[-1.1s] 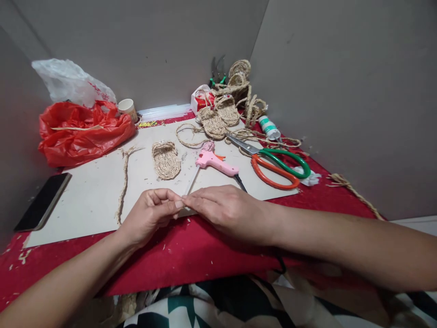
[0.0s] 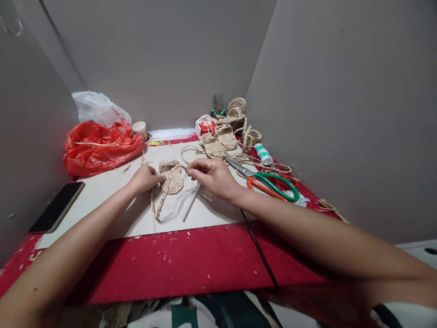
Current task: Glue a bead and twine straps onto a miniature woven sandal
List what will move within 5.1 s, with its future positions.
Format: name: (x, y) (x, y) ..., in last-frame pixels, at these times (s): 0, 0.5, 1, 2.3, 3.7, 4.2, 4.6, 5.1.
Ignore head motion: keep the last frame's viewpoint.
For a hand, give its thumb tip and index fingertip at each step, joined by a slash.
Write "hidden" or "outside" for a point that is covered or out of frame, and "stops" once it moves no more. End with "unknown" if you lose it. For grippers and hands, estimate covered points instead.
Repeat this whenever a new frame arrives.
miniature woven sandal with white bead: (172, 177) (170, 178) (147, 157) (109, 145) (140, 89) (144, 84) (161, 78) (161, 91)
braided twine strap: (163, 200) (180, 191) (182, 191) (168, 172) (188, 146) (172, 142) (178, 139) (172, 141)
left hand: (166, 180)/(158, 183) (169, 178)/(159, 180) (160, 173)/(155, 169) (157, 170)/(155, 163) (150, 193)/(162, 179) (131, 154)/(140, 137) (141, 150)/(148, 130) (141, 145)/(140, 130)
right hand: (188, 172)/(186, 176) (186, 171)/(190, 171) (176, 160)/(179, 160) (164, 123)/(181, 127) (184, 118)/(188, 120) (184, 123)/(188, 123) (187, 126)/(193, 122) (182, 131)/(184, 126)

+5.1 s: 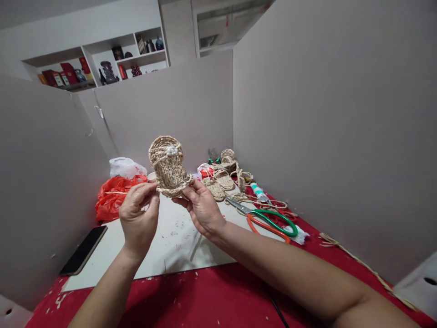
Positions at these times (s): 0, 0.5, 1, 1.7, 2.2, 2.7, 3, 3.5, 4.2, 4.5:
miniature woven sandal with white bead: (169, 166) (174, 171) (173, 179) (173, 182) stops
braided twine strap: (175, 190) (177, 192) (173, 195) (172, 198) stops
left hand: (158, 194)/(158, 186) (164, 196)/(160, 186) (162, 197)/(157, 196) (163, 198)/(158, 198) (163, 198)/(159, 199) (164, 198)/(156, 198) (163, 198)/(156, 196) (165, 199)/(159, 194) (160, 198)/(156, 196) (163, 199)/(158, 196)
right hand: (180, 185)/(182, 181) (180, 189)/(183, 187) (176, 197)/(180, 193) (176, 201)/(179, 196) stops

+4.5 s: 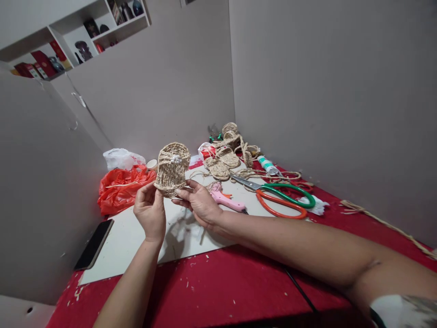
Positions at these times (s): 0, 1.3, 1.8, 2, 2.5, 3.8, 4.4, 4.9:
miniature woven sandal with white bead: (171, 169) (173, 173) (174, 175) (174, 175) (174, 175) (171, 171) (167, 174) (158, 179)
braided twine strap: (172, 189) (172, 190) (173, 191) (173, 192) (174, 194) (174, 184) (174, 194) (177, 200)
left hand: (161, 188)/(155, 185) (165, 189)/(166, 186) (167, 190)/(170, 188) (171, 190)/(171, 188) (169, 189)/(170, 188) (163, 193)/(158, 179) (153, 187)/(159, 189) (174, 195)/(175, 189)
right hand: (175, 191)/(180, 186) (176, 193)/(180, 189) (177, 195)/(181, 192) (178, 195)/(182, 192) (177, 196)/(181, 192) (178, 190)/(182, 189) (179, 191)/(179, 189) (173, 200)/(177, 189)

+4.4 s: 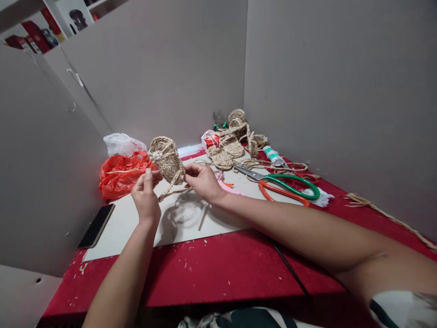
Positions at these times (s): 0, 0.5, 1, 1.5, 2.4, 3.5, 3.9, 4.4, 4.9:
miniature woven sandal with white bead: (167, 159) (158, 164) (158, 166) (157, 167) (158, 168) (150, 166) stops
braided twine strap: (174, 180) (177, 187) (178, 189) (177, 186) (180, 188) (173, 185) stops
left hand: (153, 172)/(159, 175) (174, 181)/(175, 175) (176, 182)/(171, 175) (174, 181)/(168, 175) (170, 177)/(170, 173) (168, 179)/(163, 173) stops
right hand: (180, 177)/(180, 175) (173, 186)/(178, 176) (176, 187)/(182, 180) (179, 182)/(176, 174) (179, 182)/(181, 181) (179, 182)/(176, 176) (177, 178)/(180, 180) (180, 169)/(183, 177) (181, 163)/(188, 175)

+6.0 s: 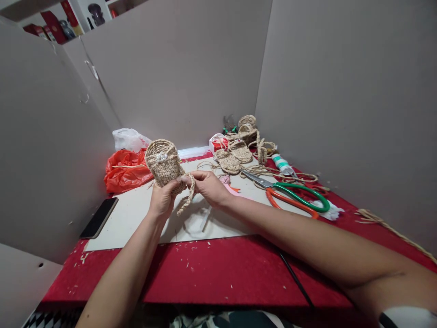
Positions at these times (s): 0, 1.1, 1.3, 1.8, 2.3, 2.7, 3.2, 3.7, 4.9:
miniature woven sandal with white bead: (164, 163) (197, 129) (194, 133) (185, 145) (180, 152) (179, 152) (179, 154) (178, 158) (177, 161)
braided twine strap: (192, 190) (219, 170) (206, 168) (188, 160) (185, 172) (187, 177) (187, 181) stops
left hand: (183, 180)/(181, 176) (201, 190)/(200, 185) (191, 189)/(189, 181) (173, 175)/(172, 167) (168, 176)/(171, 168) (171, 174)/(171, 169) (173, 174)/(168, 173) (176, 175)/(170, 176) (171, 178)/(167, 178)
right hand: (180, 179)/(183, 185) (208, 144)/(215, 155) (207, 145)/(216, 157) (198, 155)/(203, 164) (193, 162)/(200, 169) (192, 165)/(199, 174) (191, 167)/(195, 173) (189, 171)/(193, 177) (187, 172)/(190, 178)

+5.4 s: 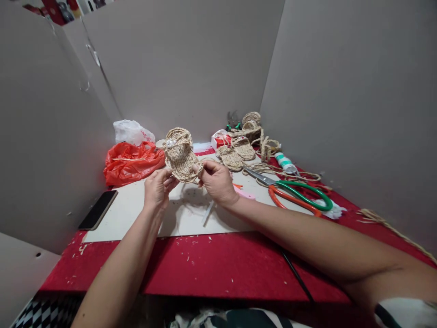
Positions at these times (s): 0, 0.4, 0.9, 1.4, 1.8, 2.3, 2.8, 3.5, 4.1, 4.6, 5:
miniature woven sandal with white bead: (182, 156) (182, 161) (182, 158) (180, 161) stops

